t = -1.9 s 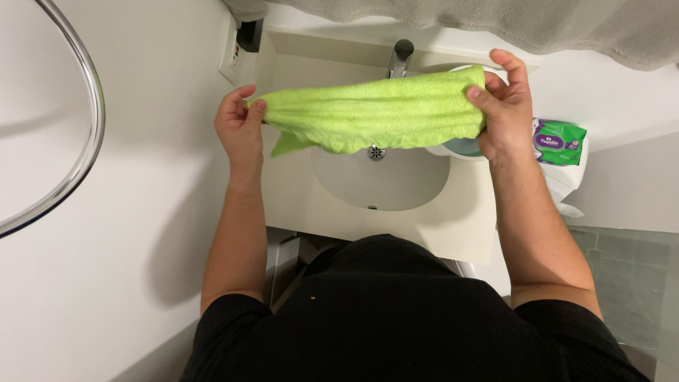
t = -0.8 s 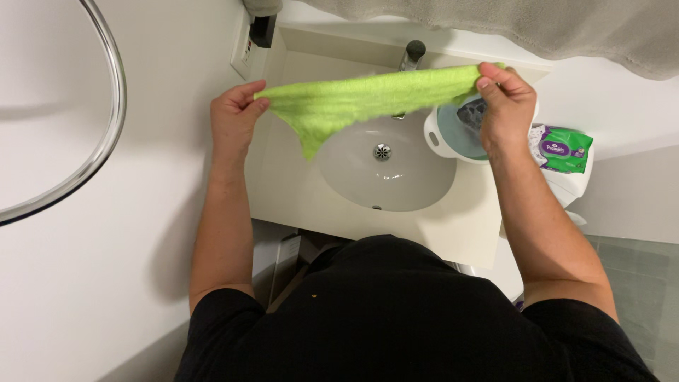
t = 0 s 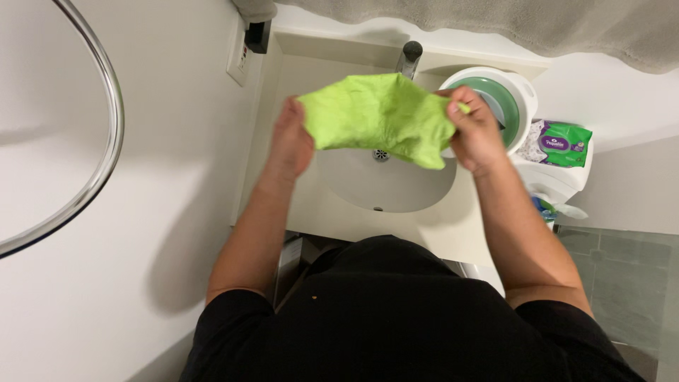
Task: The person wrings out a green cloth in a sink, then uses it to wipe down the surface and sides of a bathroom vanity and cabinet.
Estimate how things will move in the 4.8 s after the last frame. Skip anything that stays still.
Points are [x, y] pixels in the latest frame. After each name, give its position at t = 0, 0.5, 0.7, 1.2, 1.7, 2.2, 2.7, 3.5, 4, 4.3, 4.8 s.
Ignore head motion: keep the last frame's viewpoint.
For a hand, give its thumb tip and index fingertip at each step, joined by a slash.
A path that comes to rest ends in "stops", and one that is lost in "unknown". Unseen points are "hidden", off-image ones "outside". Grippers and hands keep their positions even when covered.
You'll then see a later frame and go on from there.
lime green cloth: [377, 117] [365, 141] [371, 149] [373, 122] [406, 152] [514, 222] [559, 254] [484, 234] [479, 215] [493, 205] [489, 219]
left hand: [300, 102]/[305, 100] [350, 120]/[366, 108] [346, 119]/[365, 110] [390, 174]/[392, 152] [417, 180]/[428, 131] [488, 234]/[492, 201] [504, 242]/[510, 223] [503, 237]/[509, 214] [507, 223]/[512, 204] [512, 207]/[520, 187] [513, 207]/[521, 187]
right hand: [449, 102]/[451, 105] [457, 79]/[424, 71] [434, 84]/[394, 76] [401, 94]/[370, 103] [444, 139]/[409, 123] [558, 219]/[516, 196] [579, 264]/[557, 246] [493, 233]/[478, 221] [486, 213]/[469, 204] [490, 215]/[489, 198] [491, 225]/[486, 208]

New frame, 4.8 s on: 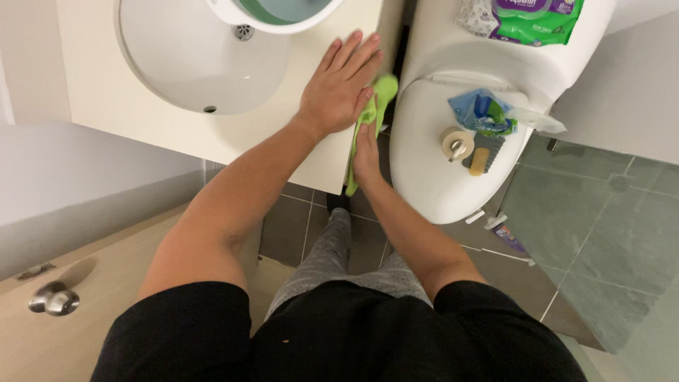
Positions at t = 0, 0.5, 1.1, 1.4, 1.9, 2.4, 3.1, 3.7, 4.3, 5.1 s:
lime green cloth: [368, 117] [370, 138] [375, 113] [382, 89] [376, 108] [378, 129] [372, 144] [376, 133] [380, 127] [380, 125]
left hand: [369, 90]/[379, 54] [372, 90]/[382, 55] [370, 88]/[381, 54] [368, 88]/[381, 55] [369, 87]/[382, 54] [371, 91]/[382, 59] [371, 93]/[382, 63] [374, 95]/[379, 44] [384, 96]/[379, 39] [395, 103]/[381, 35]
right hand: [365, 125]/[372, 101] [374, 131]/[370, 126] [382, 97]/[368, 92] [381, 86]/[380, 74] [381, 87]/[366, 83] [383, 103]/[368, 99] [379, 117]/[363, 113] [380, 119]/[365, 113] [374, 138]/[374, 127] [379, 133]/[373, 124]

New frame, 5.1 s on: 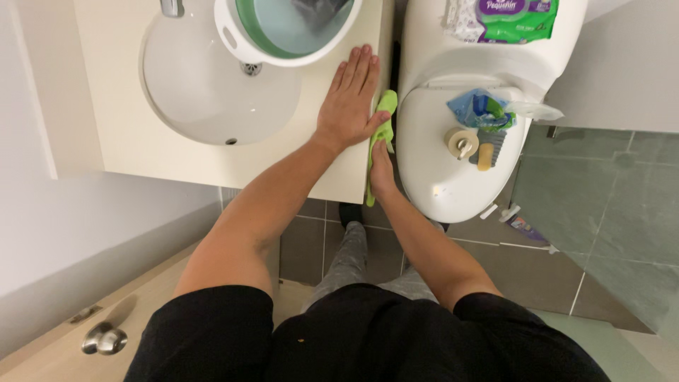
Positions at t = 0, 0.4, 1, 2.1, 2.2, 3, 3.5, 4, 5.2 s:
lime green cloth: [381, 132] [389, 56] [389, 42] [390, 40] [392, 35] [396, 70] [397, 68] [391, 71] outside
right hand: [380, 139]/[374, 131] [388, 63]/[365, 57] [393, 48]/[372, 45] [384, 60]/[383, 42] [387, 48]/[389, 26] [397, 61]/[395, 48] [401, 55]/[393, 55] [400, 29]/[384, 32] outside

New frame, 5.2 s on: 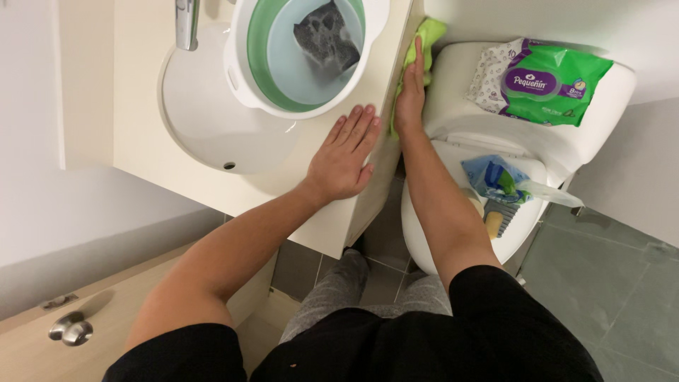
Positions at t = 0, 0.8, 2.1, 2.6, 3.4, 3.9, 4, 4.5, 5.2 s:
lime green cloth: [416, 64] [416, 42] [425, 42] [420, 46] [407, 85] [402, 87] [393, 110] [405, 113] [365, 231]
left hand: [368, 166]/[376, 117] [369, 163]/[376, 114] [371, 163]/[378, 115] [373, 163]/[379, 114] [384, 180]/[372, 118] [374, 188]/[366, 125] [364, 187]/[364, 140] [323, 214]/[320, 206] [324, 214]/[326, 199]
right hand: [413, 63]/[416, 39] [400, 73]/[406, 39] [420, 48]/[424, 20] [419, 48]/[422, 17] [399, 93]/[406, 65] [383, 104]/[385, 73] [374, 136]/[374, 107] [393, 123]/[393, 95] [363, 227]/[352, 211]

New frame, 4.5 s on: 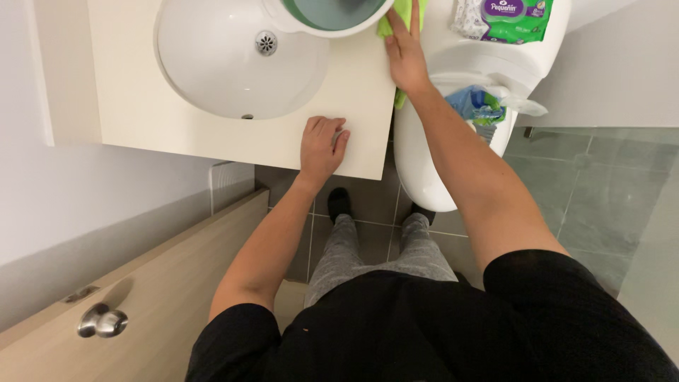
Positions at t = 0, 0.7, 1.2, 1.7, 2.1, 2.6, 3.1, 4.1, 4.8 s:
lime green cloth: [403, 25] [387, 145] [356, 120] [344, 104] [348, 115] [344, 137] [391, 142] [320, 129] [259, 136]
left hand: [347, 133]/[344, 122] [346, 136]/[345, 121] [341, 113]/[330, 88] [376, 134]/[369, 84] [382, 136]/[366, 94] [377, 130]/[347, 119] [380, 130]/[370, 135] [302, 123]/[291, 122] [241, 129]/[234, 131]
right hand: [393, 38]/[389, 9] [383, 143]/[371, 127] [371, 112]/[385, 87] [406, 121]/[419, 94] [422, 120]/[423, 100] [376, 105]/[365, 94] [359, 116]/[343, 102] [355, 124]/[336, 101] [293, 121]/[280, 110]

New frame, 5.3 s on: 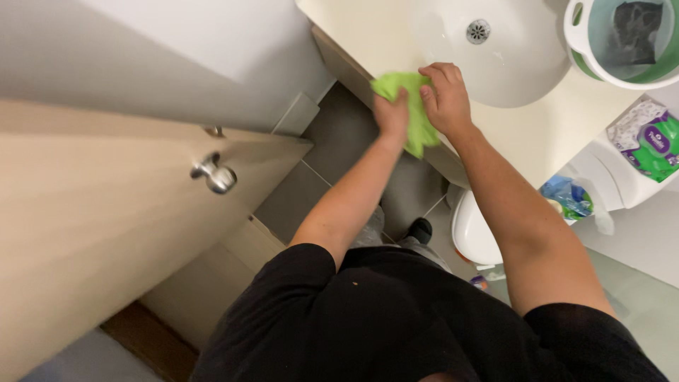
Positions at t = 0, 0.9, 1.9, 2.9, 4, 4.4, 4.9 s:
lime green cloth: [407, 108] [364, 58] [353, 36] [343, 21] [414, 90] [444, 127] [482, 185]
left hand: [403, 89]/[392, 81] [358, 41]/[348, 36] [348, 23]/[318, 18] [374, 30]/outside [443, 94]/[417, 63] [465, 126]/[449, 102] [487, 191]/[495, 165]
right hand: [422, 87]/[423, 71] [391, 81]/[401, 37] [392, 81]/[393, 44] [389, 82]/[399, 41] [465, 125]/[481, 97] [501, 160]/[515, 138] [520, 182]/[533, 164]

